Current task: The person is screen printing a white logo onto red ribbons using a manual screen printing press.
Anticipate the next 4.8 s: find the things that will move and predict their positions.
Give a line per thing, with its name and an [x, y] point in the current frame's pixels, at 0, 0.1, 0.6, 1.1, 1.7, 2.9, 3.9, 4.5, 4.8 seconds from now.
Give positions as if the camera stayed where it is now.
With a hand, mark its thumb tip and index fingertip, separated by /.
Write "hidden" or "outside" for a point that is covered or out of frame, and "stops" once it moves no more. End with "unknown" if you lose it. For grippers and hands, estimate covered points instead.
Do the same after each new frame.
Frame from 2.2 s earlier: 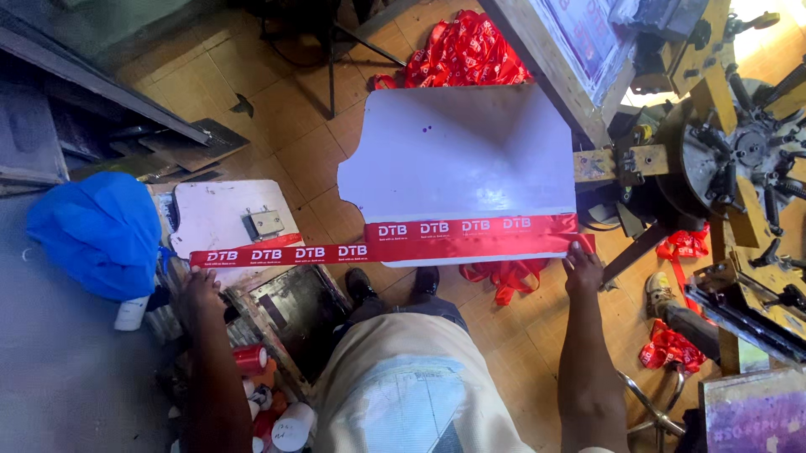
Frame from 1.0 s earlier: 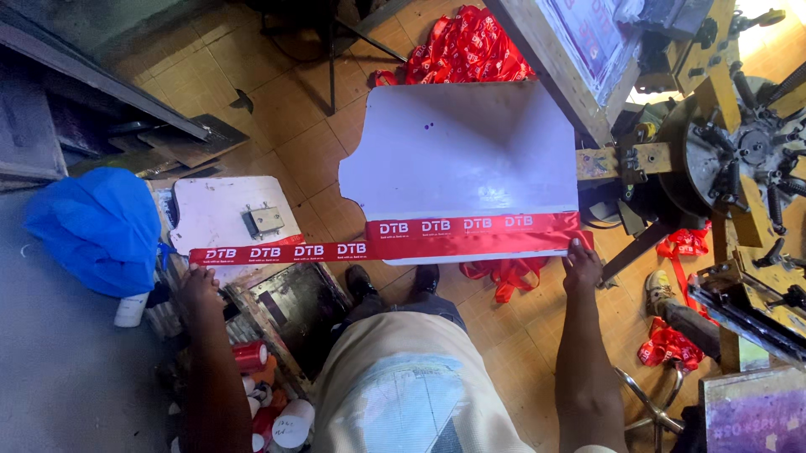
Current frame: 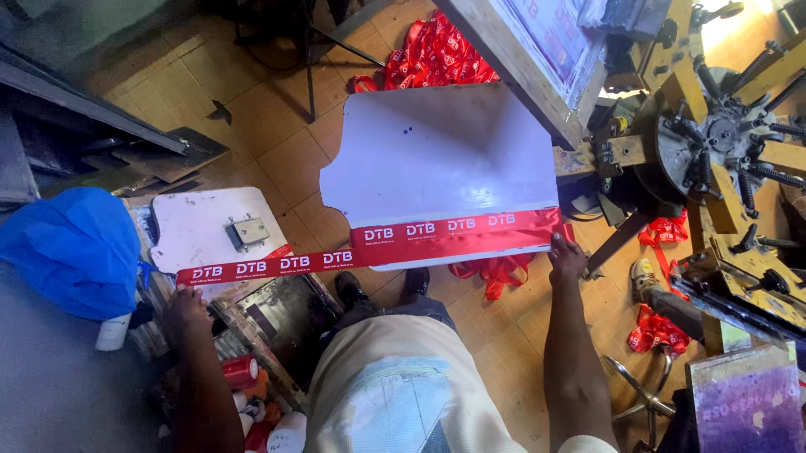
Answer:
red printed ribbon: [375, 255] [374, 256] [384, 257] [386, 253] [392, 261] stops
red printed ribbon: [390, 235] [390, 235] [390, 235] [390, 235] [390, 234] [413, 231] [416, 228] [383, 238] [383, 239]
left hand: [213, 312]/[193, 297] [211, 305]/[194, 297] [334, 262]/[331, 266] [349, 272]/[346, 260] [330, 227]/[347, 233] [388, 243]/[392, 248] [220, 247]/[224, 246] [168, 265]/[173, 266] [165, 263]/[172, 261]
right hand: [563, 237]/[569, 243] [565, 239]/[568, 244] [430, 266]/[433, 253] [536, 239]/[545, 233] [569, 205]/[546, 209] [582, 224]/[574, 223] [617, 217]/[609, 215] [562, 232]/[566, 222] [570, 226]/[574, 225]

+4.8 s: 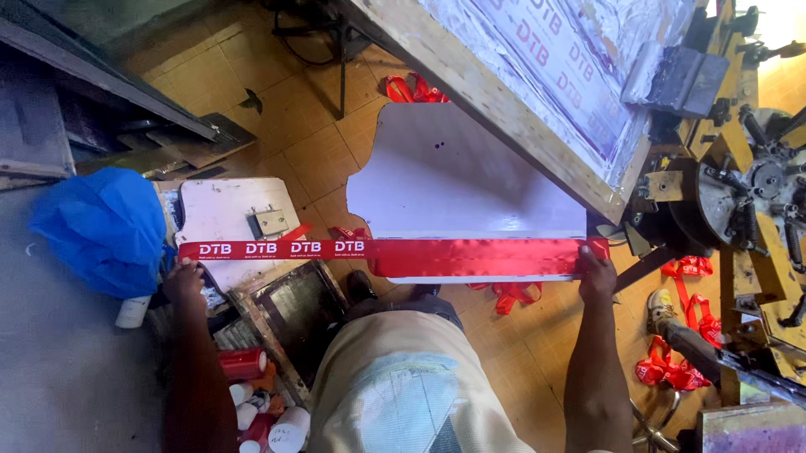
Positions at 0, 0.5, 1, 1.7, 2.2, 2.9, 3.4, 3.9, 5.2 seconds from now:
red printed ribbon: [397, 249] [394, 250] [392, 249] [393, 247] [391, 247] [406, 248] [426, 290] [426, 290] hidden
wooden-framed printing screen: [535, 63] [535, 63] [535, 63] [535, 63] [535, 63] [535, 63] [522, 45] [498, 166] [461, 196]
dark squeegee: [678, 81] [678, 81] [678, 81] [678, 81] [678, 81] [678, 81] [678, 81] [678, 81] [561, 190]
left hand: [180, 251]/[187, 250] [184, 252]/[181, 254] [181, 254]/[189, 250] [215, 256]/[211, 254] [365, 250]/[363, 235] [373, 272]/[362, 252] [410, 276]/[399, 283] [344, 305]/[347, 306] [333, 283]/[340, 294]
right hand: [591, 252]/[595, 252] [585, 246]/[589, 249] [580, 244]/[585, 251] [582, 241]/[586, 249] [475, 250]/[490, 247] [529, 250]/[534, 244] [553, 197]/[562, 198] [521, 317]/[544, 296] [544, 197]/[561, 189]

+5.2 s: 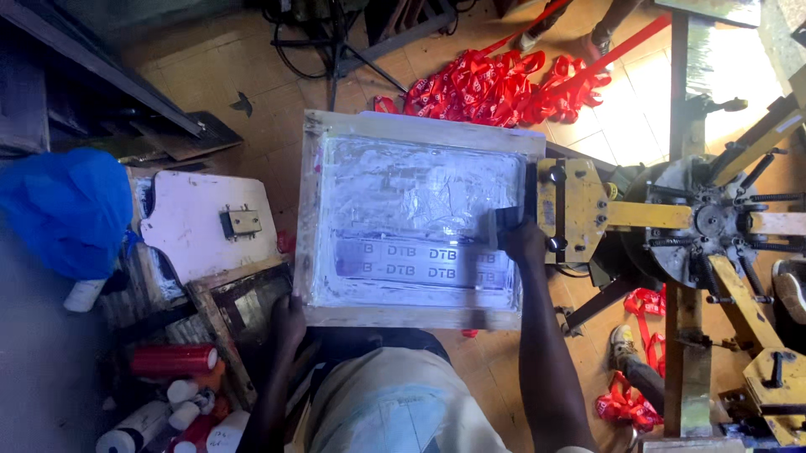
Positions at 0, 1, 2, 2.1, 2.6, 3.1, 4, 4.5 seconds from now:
wooden-framed printing screen: [422, 220] [406, 214] [410, 214] [410, 219] [405, 217] [409, 214] stops
dark squeegee: [508, 224] [507, 266] [312, 257] [358, 254] [503, 273] [364, 245] [380, 239] [496, 216]
left hand: [294, 291]/[301, 303] [303, 265]/[310, 282] [295, 267]/[302, 274] [303, 267]/[303, 267] [300, 264]/[305, 272] [300, 261]/[302, 274] [301, 264]/[301, 278] [301, 267]/[308, 279]
right hand: [500, 230]/[517, 224] [501, 271]/[508, 270] [339, 267]/[344, 257] [382, 270]/[389, 261] [502, 268]/[518, 273] [382, 254]/[393, 249] [389, 246]/[401, 241] [497, 216]/[514, 207]

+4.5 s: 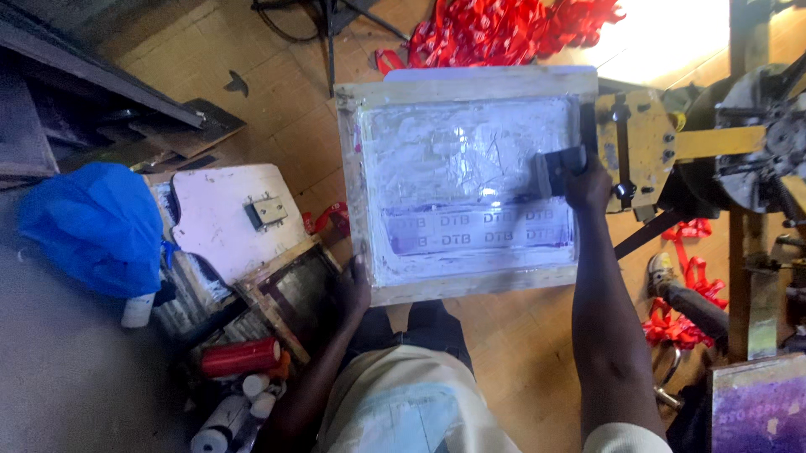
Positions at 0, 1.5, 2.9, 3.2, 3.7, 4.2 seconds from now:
red printed ribbon: hidden [415, 254] [425, 247] [425, 250] [426, 247] [451, 264]
wooden-framed printing screen: [466, 186] [593, 133] outside stops
dark squeegee: [559, 171] outside outside outside outside hidden
left hand: [358, 257]/[365, 267] [377, 268]/[374, 266] [383, 251]/[390, 258] [394, 256]/[392, 260] [398, 260]/[393, 260] [452, 278]/[450, 285]
right hand: [559, 171]/[576, 158] [539, 255]/[542, 250] [621, 231]/[608, 228] [624, 237]/[621, 236] [618, 239]/[613, 236] [582, 267]/[554, 270]

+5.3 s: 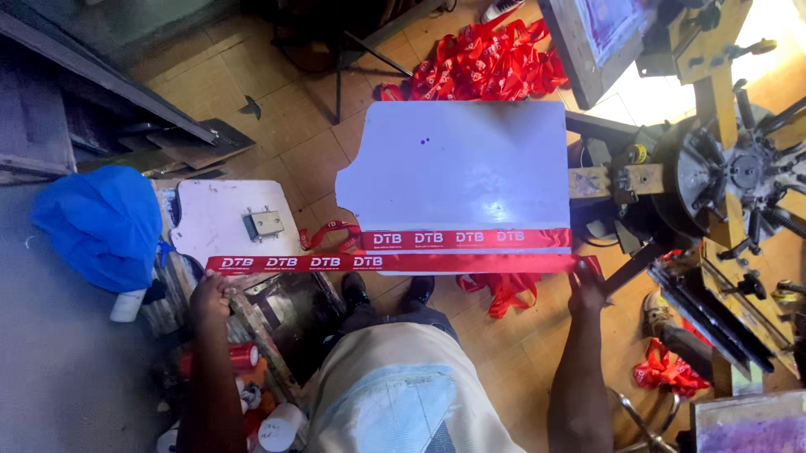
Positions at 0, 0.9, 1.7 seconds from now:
right hand: [597, 269]/[596, 264] [574, 259]/[579, 260] [585, 267]/[579, 263]

